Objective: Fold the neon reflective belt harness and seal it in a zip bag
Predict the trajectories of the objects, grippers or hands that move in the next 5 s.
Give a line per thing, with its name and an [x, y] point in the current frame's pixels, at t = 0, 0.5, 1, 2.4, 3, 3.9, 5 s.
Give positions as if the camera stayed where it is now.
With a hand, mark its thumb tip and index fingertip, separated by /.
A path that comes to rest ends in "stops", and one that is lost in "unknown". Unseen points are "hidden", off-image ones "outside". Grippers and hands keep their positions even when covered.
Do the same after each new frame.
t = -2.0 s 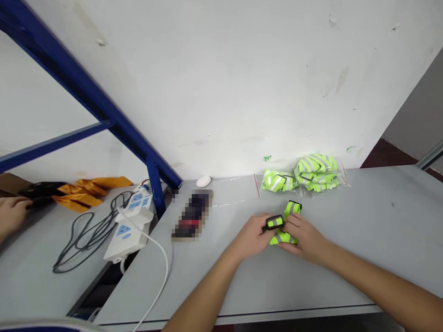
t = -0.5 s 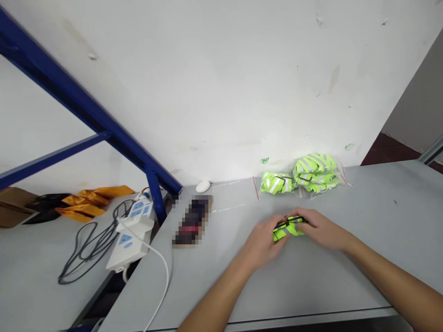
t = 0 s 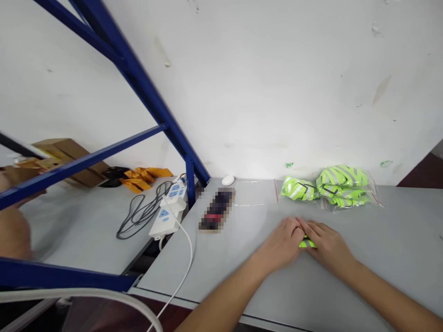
neon reflective belt harness: [307, 242] [299, 228] [309, 223] [308, 238] [313, 254] [320, 256] [307, 253]
clear zip bag with red seal: [255, 193] [255, 193] [253, 190] [283, 221] [287, 231] [284, 227] [291, 224]
left hand: [300, 241]/[304, 236] [268, 198]/[269, 195] [270, 196]/[268, 200] [293, 223]/[291, 234] [312, 282]/[307, 214] [300, 246]/[299, 248] [301, 236]/[300, 233]
right hand: [302, 241]/[296, 218] [310, 234]/[294, 219] [321, 231]/[307, 216] [323, 241]/[304, 231] [325, 258]/[307, 247] [327, 259]/[312, 251] [320, 252]/[303, 243]

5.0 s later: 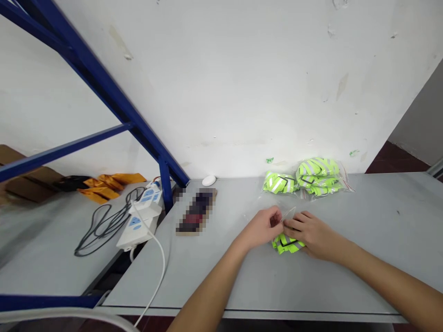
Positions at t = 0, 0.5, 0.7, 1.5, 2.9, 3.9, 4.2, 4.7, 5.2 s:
neon reflective belt harness: [288, 243] [288, 221] [289, 224] [293, 218] [291, 222] [299, 228] [296, 222] [289, 221] [294, 213]
clear zip bag with red seal: [271, 217] [272, 211] [272, 211] [266, 212] [256, 209] [262, 206] [264, 206] [264, 204] [278, 200]
left hand: [281, 227]/[280, 225] [270, 222]/[280, 224] [273, 223]/[277, 226] [278, 225]/[279, 219] [295, 234]/[294, 210] [294, 226]/[293, 216] [287, 212]/[289, 203] [274, 210]/[277, 198] [288, 221]/[283, 222]
right hand: [300, 240]/[284, 234] [303, 222]/[287, 217] [299, 220]/[285, 219] [306, 220]/[288, 213] [288, 230]/[285, 225] [292, 227]/[297, 220] [291, 223]/[293, 205] [286, 213]/[284, 207] [298, 207]/[296, 201]

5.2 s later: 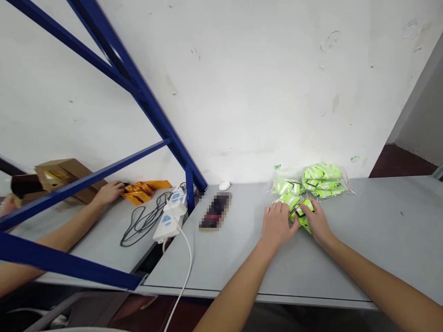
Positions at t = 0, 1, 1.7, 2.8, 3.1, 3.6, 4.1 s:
neon reflective belt harness: [298, 210] [288, 217] [285, 216] [285, 209] [282, 210] [283, 221] [279, 217]
clear zip bag with red seal: [284, 199] [271, 205] [279, 208] [285, 211] [283, 215] [282, 227] [282, 223]
left hand: [294, 217]/[288, 218] [285, 215]/[284, 221] [293, 235]/[288, 229] [272, 234]/[272, 236] [281, 237]/[279, 242] [280, 215]/[286, 207] [290, 219]/[289, 201]
right hand: [302, 205]/[301, 201] [297, 231]/[288, 212] [291, 220]/[294, 215] [294, 230]/[297, 234] [299, 224]/[298, 230] [296, 229]/[293, 236] [306, 220]/[306, 224]

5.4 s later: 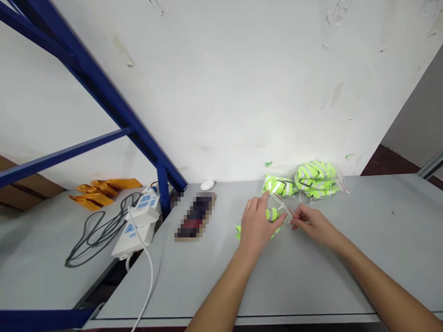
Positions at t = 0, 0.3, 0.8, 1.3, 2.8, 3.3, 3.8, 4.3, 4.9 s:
neon reflective belt harness: [262, 224] [283, 218] [286, 223] [292, 228] [296, 233] stops
clear zip bag with red seal: [269, 219] [282, 216] [286, 220] [291, 225] [296, 230] [295, 228] [295, 229] stops
left hand: [283, 212]/[270, 192] [281, 209]/[275, 208] [280, 212]/[272, 206] [288, 212]/[290, 209] [286, 215]/[288, 216] [278, 210]/[279, 211] [278, 211]/[280, 212] [275, 210]/[275, 210] [287, 217]/[289, 219]
right hand: [294, 218]/[299, 223] [309, 211]/[309, 214] [303, 207]/[303, 210] [306, 208]/[307, 211] [299, 218]/[300, 223] [302, 213]/[306, 221] [300, 216]/[300, 220] [301, 215]/[301, 219] [299, 218]/[298, 221]

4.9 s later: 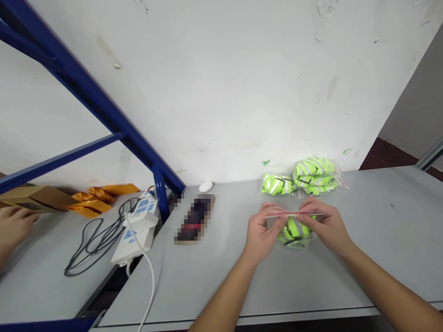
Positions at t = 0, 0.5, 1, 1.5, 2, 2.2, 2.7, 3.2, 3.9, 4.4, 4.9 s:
neon reflective belt harness: [296, 231] [294, 234] [295, 234] [291, 230] [271, 232] [276, 229] [300, 225] [293, 222] [276, 192] [275, 179] [273, 178]
clear zip bag with red seal: [296, 230] [294, 231] [295, 232] [291, 228] [272, 227] [277, 223] [302, 223] [293, 219] [276, 191] [276, 179] [274, 178]
left hand: [286, 216]/[288, 217] [290, 219]/[291, 221] [294, 221]/[293, 219] [285, 216]/[286, 215] [251, 195]/[265, 205] [239, 195]/[255, 190] [302, 230]/[293, 208] [301, 236]/[288, 210] [256, 198]/[273, 179] [257, 191]/[264, 171] [291, 231]/[288, 207]
right hand: [298, 216]/[297, 219] [295, 219]/[294, 222] [294, 220]/[292, 220] [299, 216]/[298, 217] [292, 223]/[281, 223] [298, 209]/[294, 215] [318, 224]/[313, 207] [291, 227]/[289, 208] [287, 202]/[273, 182] [285, 212]/[275, 196] [307, 238]/[300, 214]

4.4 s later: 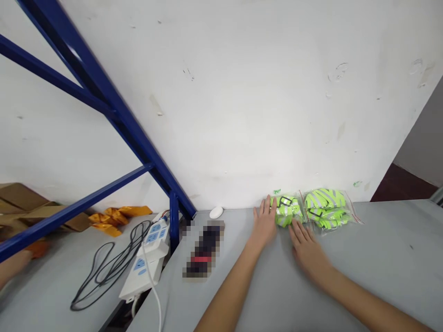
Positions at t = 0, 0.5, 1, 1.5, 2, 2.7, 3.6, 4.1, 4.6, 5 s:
neon reflective belt harness: [287, 208] [285, 208] [285, 208] [285, 208] [283, 209] [275, 211] [296, 257] [294, 251] [301, 239] [301, 241]
clear zip bag with red seal: [289, 208] [287, 208] [287, 208] [287, 208] [285, 209] [277, 210] [297, 256] [299, 252] [305, 243] [304, 245]
left hand: [270, 221]/[277, 200] [307, 270]/[302, 241] [301, 261]/[293, 237] [305, 239]/[297, 239] [283, 247]/[288, 247] [249, 220]/[259, 221] [312, 276]/[303, 240] [294, 262]/[295, 238] [291, 257]/[292, 261] [324, 291]/[309, 282]
right hand: [299, 245]/[288, 227] [324, 280]/[315, 250] [326, 278]/[321, 248] [324, 276]/[319, 250] [299, 231]/[291, 226] [283, 217]/[274, 213] [303, 270]/[296, 243] [319, 258]/[307, 236] [316, 256]/[322, 271] [312, 270]/[322, 280]

